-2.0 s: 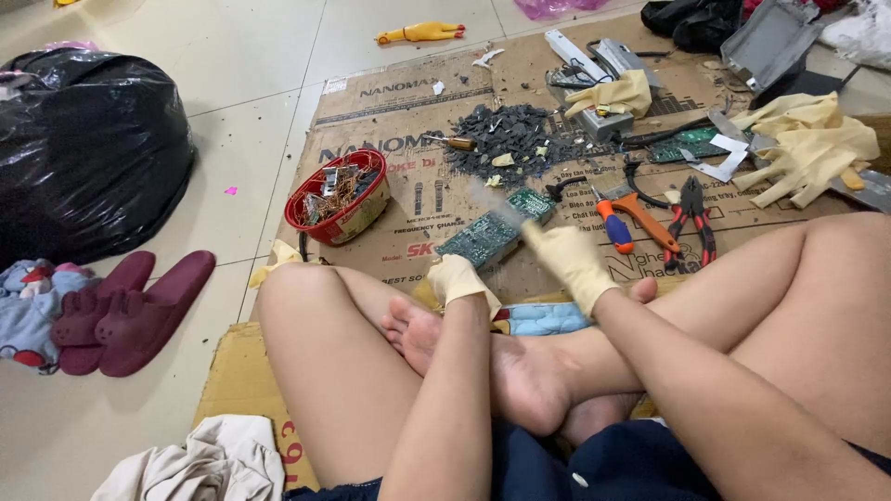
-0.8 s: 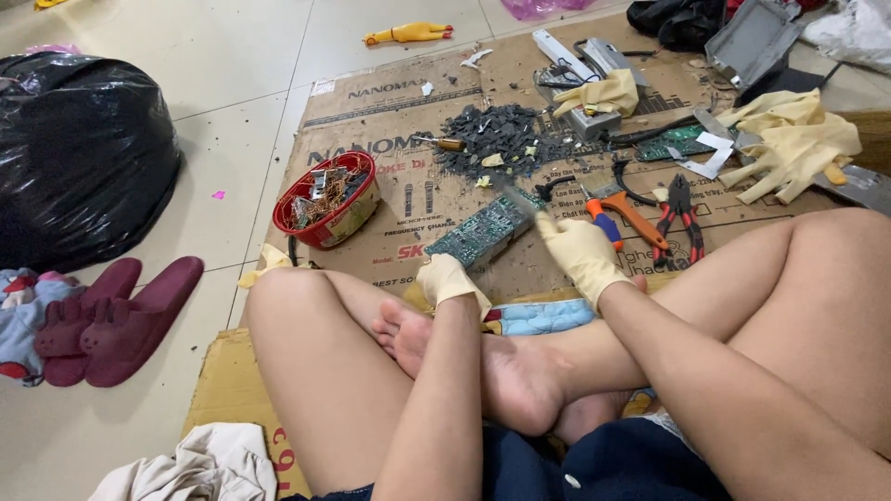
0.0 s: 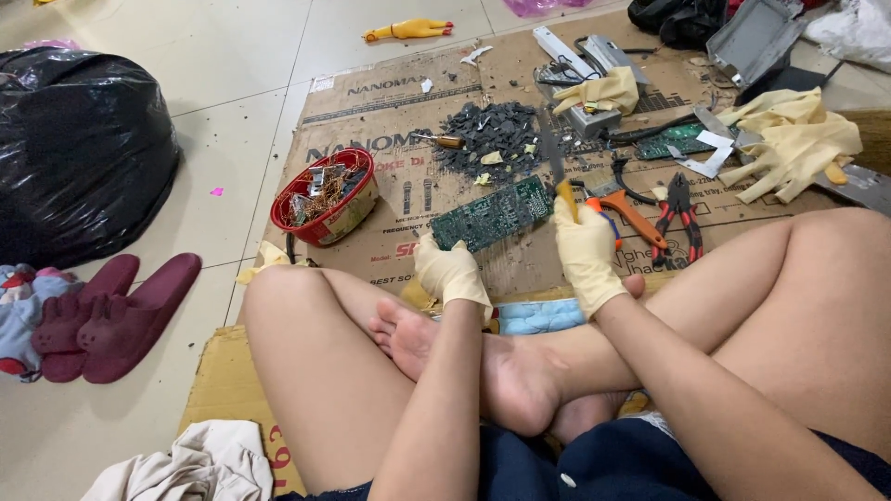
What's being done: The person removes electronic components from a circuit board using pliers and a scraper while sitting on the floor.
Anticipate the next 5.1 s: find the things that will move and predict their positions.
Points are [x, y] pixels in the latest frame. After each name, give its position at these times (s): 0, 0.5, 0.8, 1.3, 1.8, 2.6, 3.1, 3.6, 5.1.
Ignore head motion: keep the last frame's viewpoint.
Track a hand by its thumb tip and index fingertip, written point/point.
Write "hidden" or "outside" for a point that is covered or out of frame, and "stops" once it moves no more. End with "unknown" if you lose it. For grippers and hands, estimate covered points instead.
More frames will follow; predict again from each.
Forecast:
yellow-handled knife: [562, 185] [526, 221] [531, 212] [531, 217] [541, 180] [543, 178] [526, 198] [493, 242] [528, 231]
left hand: [460, 240]/[442, 239] [461, 242]/[439, 240] [463, 239]/[440, 236] [462, 243]/[443, 246] [460, 246]/[440, 250] [455, 254]/[442, 252] [451, 257]/[440, 253] [452, 255]/[439, 252] [449, 262]/[438, 260]
right hand: [553, 206]/[557, 219] [524, 242]/[540, 256] [533, 227]/[547, 243] [530, 233]/[541, 251] [535, 215]/[544, 227] [538, 213]/[553, 219] [535, 225]/[548, 234] [513, 270]/[525, 273] [538, 254]/[557, 268]

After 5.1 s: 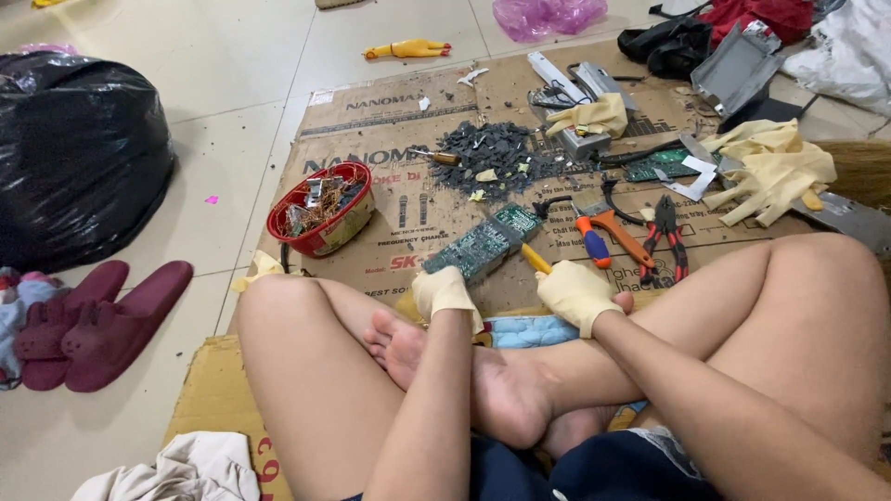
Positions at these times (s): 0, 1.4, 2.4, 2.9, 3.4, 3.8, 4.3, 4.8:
yellow-handled knife: [525, 249] [495, 269] [504, 261] [509, 258] [510, 261] [517, 255] [521, 272] [573, 233]
left hand: [448, 277]/[437, 275] [494, 275]/[455, 244] [497, 283]/[454, 246] stops
right hand: [534, 272]/[552, 287] [492, 274]/[510, 302] [495, 257]/[521, 291] [502, 258]/[529, 281] [503, 263]/[529, 281] [509, 256]/[531, 268] [513, 272]/[533, 292] [571, 236]/[572, 269]

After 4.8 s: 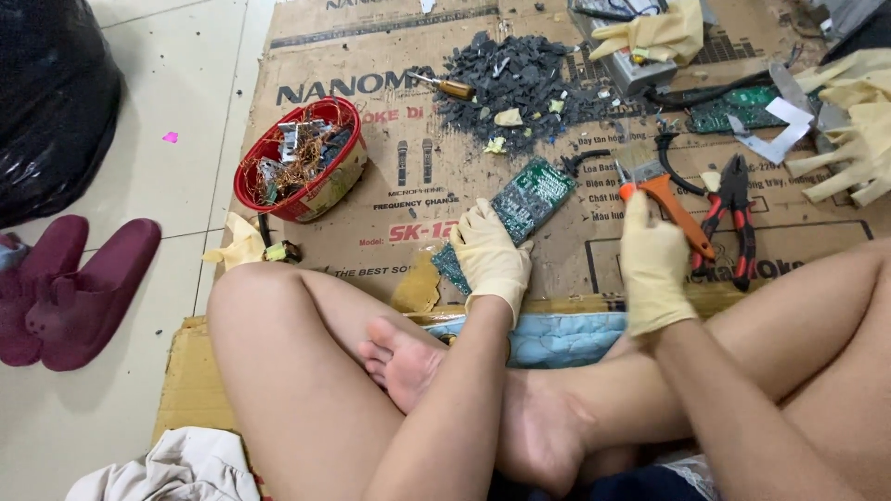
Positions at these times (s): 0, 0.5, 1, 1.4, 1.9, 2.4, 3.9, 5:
yellow-handled knife: [633, 192] [574, 230] [568, 222] [575, 218] [565, 223] [574, 207] [559, 221] [548, 229]
right hand: [633, 199]/[626, 234] [577, 236]/[595, 265] [566, 223]/[582, 247] [572, 214]/[586, 246] [568, 224]/[585, 248] [569, 206]/[582, 230] [555, 215]/[577, 249] [545, 226]/[572, 259]

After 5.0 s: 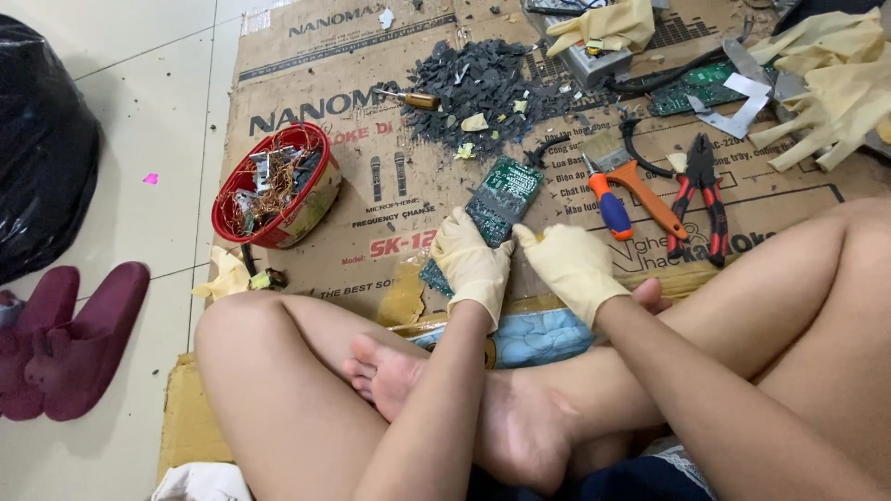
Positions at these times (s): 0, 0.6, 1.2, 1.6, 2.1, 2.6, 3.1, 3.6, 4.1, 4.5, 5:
yellow-handled knife: [519, 230] [525, 224] [516, 231] [524, 215] [526, 207] [525, 206] [525, 209] [525, 214] [522, 221] [527, 207] [519, 215]
right hand: [515, 227]/[548, 257] [522, 219]/[546, 252] [510, 226]/[542, 256] [513, 214]/[541, 241] [517, 208]/[548, 234] [521, 207]/[546, 238] [516, 207]/[547, 236] [523, 213]/[545, 244] [519, 215]/[544, 245] [527, 230]/[532, 220] [528, 236]/[550, 243]

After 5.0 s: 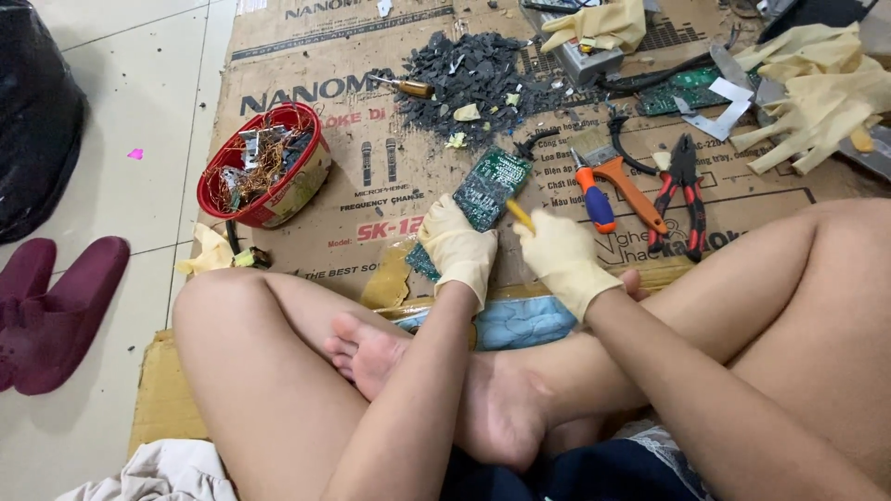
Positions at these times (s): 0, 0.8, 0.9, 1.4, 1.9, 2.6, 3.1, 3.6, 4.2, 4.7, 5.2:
yellow-handled knife: [510, 205] [515, 174] [500, 195] [506, 178] [499, 198] [491, 192] [506, 201] [515, 180] [531, 183] [514, 201] [515, 187]
left hand: [495, 232]/[453, 205] [499, 231]/[455, 203] [498, 231]/[454, 203] [497, 233]/[457, 206] [499, 233]/[456, 204] [496, 231]/[455, 205] [495, 230]/[456, 204] [497, 230]/[456, 202] [486, 254]/[448, 234] [492, 238]/[453, 234] [493, 234]/[453, 232]
right hand: [517, 226]/[538, 234] [517, 199]/[528, 202] [510, 225]/[531, 228] [517, 199]/[532, 209] [506, 223]/[533, 234] [506, 214]/[534, 224] [522, 233]/[542, 241] [524, 210]/[545, 226] [537, 218]/[554, 232] [527, 234]/[549, 243] [523, 226]/[552, 234]

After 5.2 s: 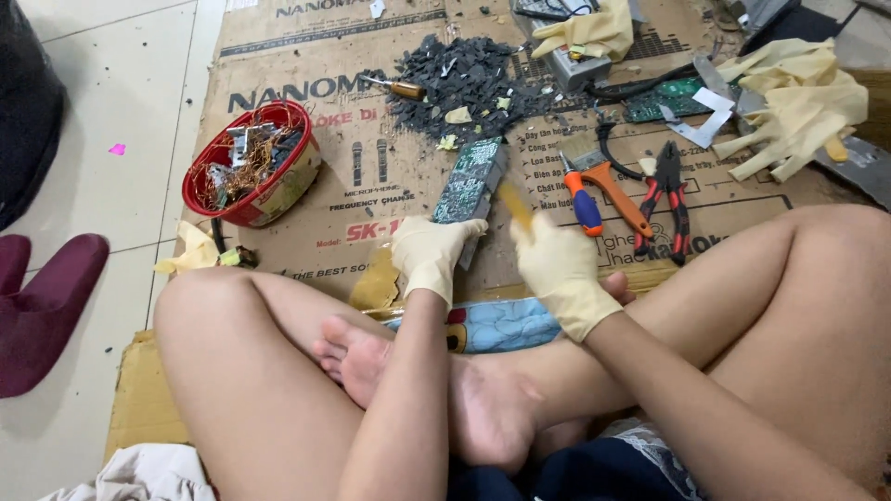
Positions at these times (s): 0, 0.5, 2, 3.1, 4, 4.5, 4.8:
yellow-handled knife: [507, 191] [486, 214] [498, 222] [505, 222] [508, 216] [506, 218] [515, 210]
left hand: [485, 236]/[445, 234] [469, 245]/[444, 235] [484, 244]/[419, 226] [487, 245]/[430, 226] stops
right hand: [514, 229]/[542, 237] [499, 228]/[528, 246] [496, 230]/[516, 233] [498, 229]/[515, 230] [503, 227]/[522, 227] [503, 231]/[520, 229] [505, 220]/[525, 224]

